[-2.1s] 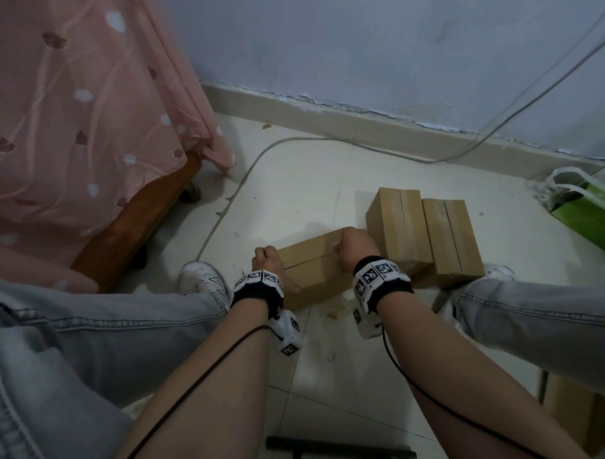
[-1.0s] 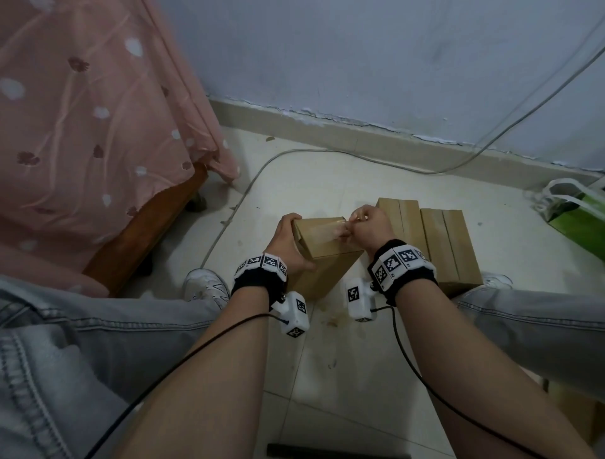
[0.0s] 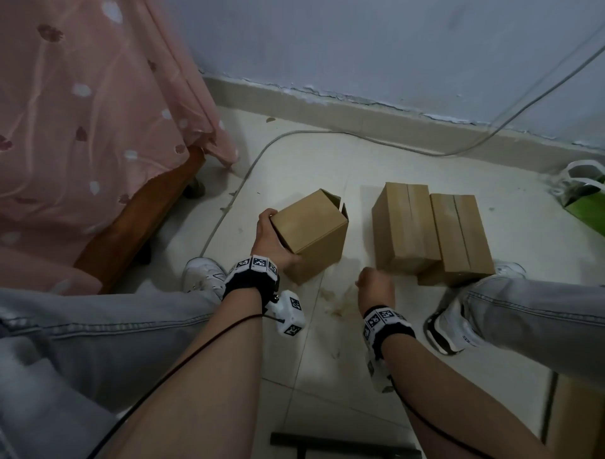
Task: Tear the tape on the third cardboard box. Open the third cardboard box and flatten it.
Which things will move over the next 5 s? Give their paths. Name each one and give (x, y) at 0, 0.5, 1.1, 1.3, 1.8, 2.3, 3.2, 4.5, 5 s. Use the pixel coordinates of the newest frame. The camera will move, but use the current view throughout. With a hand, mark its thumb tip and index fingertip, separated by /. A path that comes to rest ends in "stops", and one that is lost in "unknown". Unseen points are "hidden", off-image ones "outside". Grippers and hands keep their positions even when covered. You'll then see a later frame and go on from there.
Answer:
brown cardboard box: (312, 234) (318, 229) (319, 229) (319, 229) (318, 229) (317, 232) (317, 238) (309, 223) (317, 222)
left hand: (301, 258)/(276, 214) (307, 257)/(284, 211) (309, 257)/(284, 211) (309, 256)/(284, 212) (309, 256)/(284, 211) (317, 237)/(279, 201) (321, 229)/(297, 210) (285, 212)/(283, 215) (300, 240)/(271, 228)
right hand: (364, 283)/(363, 285) (337, 288)/(345, 292) (345, 286)/(350, 283) (354, 290)/(351, 295) (349, 293)/(345, 295) (363, 228)/(373, 214) (313, 235)/(340, 208) (341, 185)/(346, 176) (326, 228)/(364, 228)

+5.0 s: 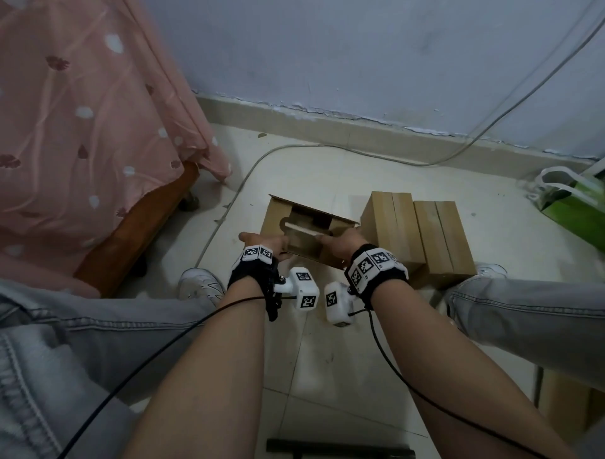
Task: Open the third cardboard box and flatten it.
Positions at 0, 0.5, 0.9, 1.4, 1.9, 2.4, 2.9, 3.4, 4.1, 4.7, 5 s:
brown cardboard box: (307, 230) (310, 233) (304, 234) (315, 234) (308, 237) (303, 243) (304, 251) (295, 230) (302, 218) (307, 231) (312, 227)
left hand: (291, 247)/(264, 237) (299, 247)/(260, 233) (268, 246)/(267, 254) (288, 228)/(274, 234) (274, 232)/(278, 230) (261, 258)/(258, 258) (262, 253)/(260, 252) (274, 227)/(260, 231) (289, 202)/(250, 204) (297, 227)/(288, 216) (296, 208)/(295, 216)
right hand: (316, 235)/(353, 235) (326, 241)/(342, 241) (340, 234)/(342, 237) (362, 231)/(360, 232) (341, 193)/(345, 200) (332, 242)/(337, 264) (329, 243)/(337, 262) (349, 245)/(332, 222) (327, 190)/(335, 208) (325, 216)/(328, 218) (338, 212)/(341, 191)

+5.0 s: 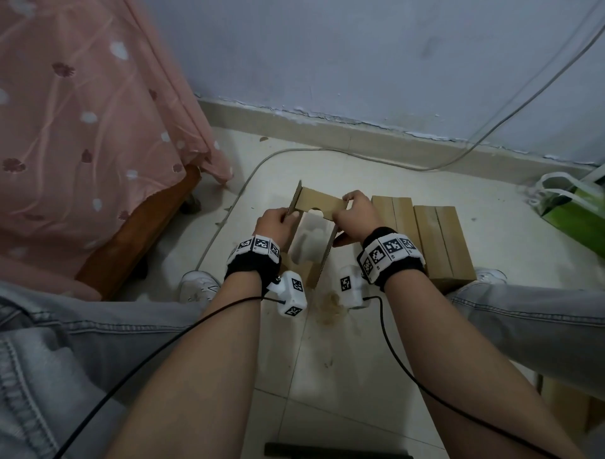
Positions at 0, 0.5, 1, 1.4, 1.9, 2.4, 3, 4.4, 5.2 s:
brown cardboard box: (312, 232) (305, 232) (306, 245) (308, 243) (311, 246) (315, 251) (308, 258) (274, 216) (303, 190)
left hand: (296, 213)/(295, 220) (296, 241)/(258, 222) (285, 247)/(254, 234) (274, 239)/(269, 249) (263, 239)/(265, 248) (283, 235)/(283, 235) (277, 247)/(278, 262) (259, 248)/(250, 258) (287, 239)/(282, 263)
right hand: (338, 217)/(340, 197) (337, 237)/(340, 238) (324, 251)/(334, 246) (343, 237)/(346, 242) (356, 254)/(355, 256) (368, 213)/(349, 233) (345, 250)/(349, 258) (342, 235)/(356, 252) (323, 227)/(326, 237)

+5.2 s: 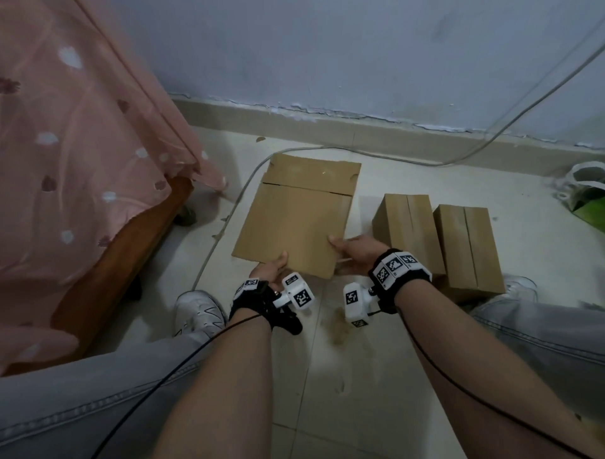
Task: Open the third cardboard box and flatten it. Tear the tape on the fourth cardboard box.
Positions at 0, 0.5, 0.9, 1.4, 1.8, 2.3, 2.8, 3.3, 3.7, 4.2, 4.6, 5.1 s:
brown cardboard box: (409, 230) (409, 230) (409, 230) (412, 225) (412, 232) (385, 247) (370, 270) (313, 247) (300, 275) (283, 280) (300, 282) (304, 277)
left hand: (289, 253)/(285, 276) (294, 257)/(297, 261) (290, 255)/(294, 262) (315, 238)/(318, 248) (312, 259)/(319, 263) (318, 276)/(323, 280) (307, 289)/(314, 294) (300, 248)/(267, 228) (274, 252)/(273, 258) (254, 260)/(261, 258) (262, 268)/(267, 261) (269, 263)/(269, 257)
right hand: (327, 242)/(331, 252) (325, 256)/(327, 255) (331, 264)/(335, 263) (384, 231)/(401, 224) (392, 257)/(417, 236) (358, 275)/(404, 232) (347, 288)/(402, 258) (332, 290)/(355, 234) (335, 307)/(337, 244) (295, 274)/(303, 261) (319, 264)/(319, 262) (305, 276)/(330, 229)

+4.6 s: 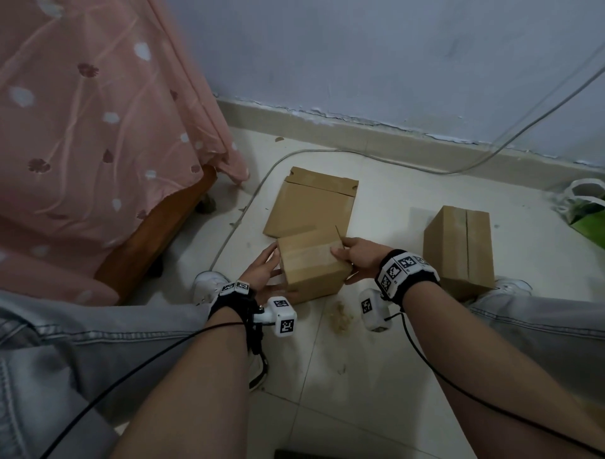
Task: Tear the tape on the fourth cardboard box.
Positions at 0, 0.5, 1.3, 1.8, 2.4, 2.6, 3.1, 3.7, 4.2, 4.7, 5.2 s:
right hand: (332, 249)/(332, 248) (319, 258)/(343, 220) (325, 260)/(333, 228) (326, 260)/(332, 243) (337, 250)/(338, 238) (333, 242)/(340, 240) (334, 254)/(334, 252) (335, 250)/(330, 247) (333, 253)/(337, 248) stops

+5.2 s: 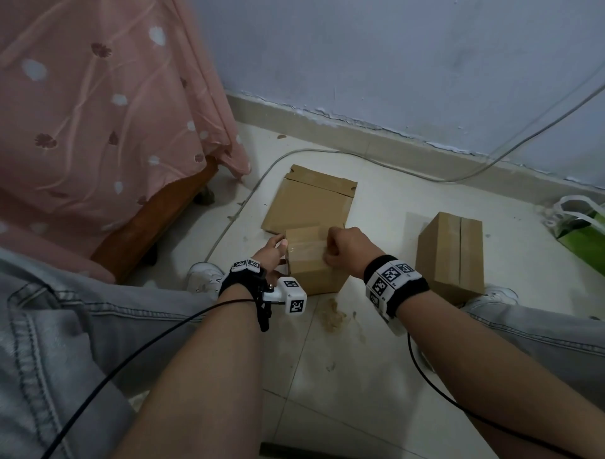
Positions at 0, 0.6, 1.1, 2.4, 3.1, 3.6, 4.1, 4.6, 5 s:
strip of clear tape: hidden hidden hidden hidden hidden hidden (329, 245) (334, 238) (343, 236)
left hand: (287, 239)/(285, 234) (284, 239)/(283, 234) (285, 238)/(284, 234) (288, 237)/(286, 232) (288, 236)/(286, 231) (288, 237)/(286, 232) (289, 236)/(286, 232) (320, 249)/(289, 227) (310, 249)/(278, 230)
right hand: (328, 253)/(332, 247) (338, 254)/(334, 260) (337, 251)/(329, 246) (330, 249)/(334, 244) (336, 247)/(338, 245) (331, 247)/(334, 245) (350, 249)/(347, 249) (348, 234)/(344, 237) (355, 235)/(351, 242)

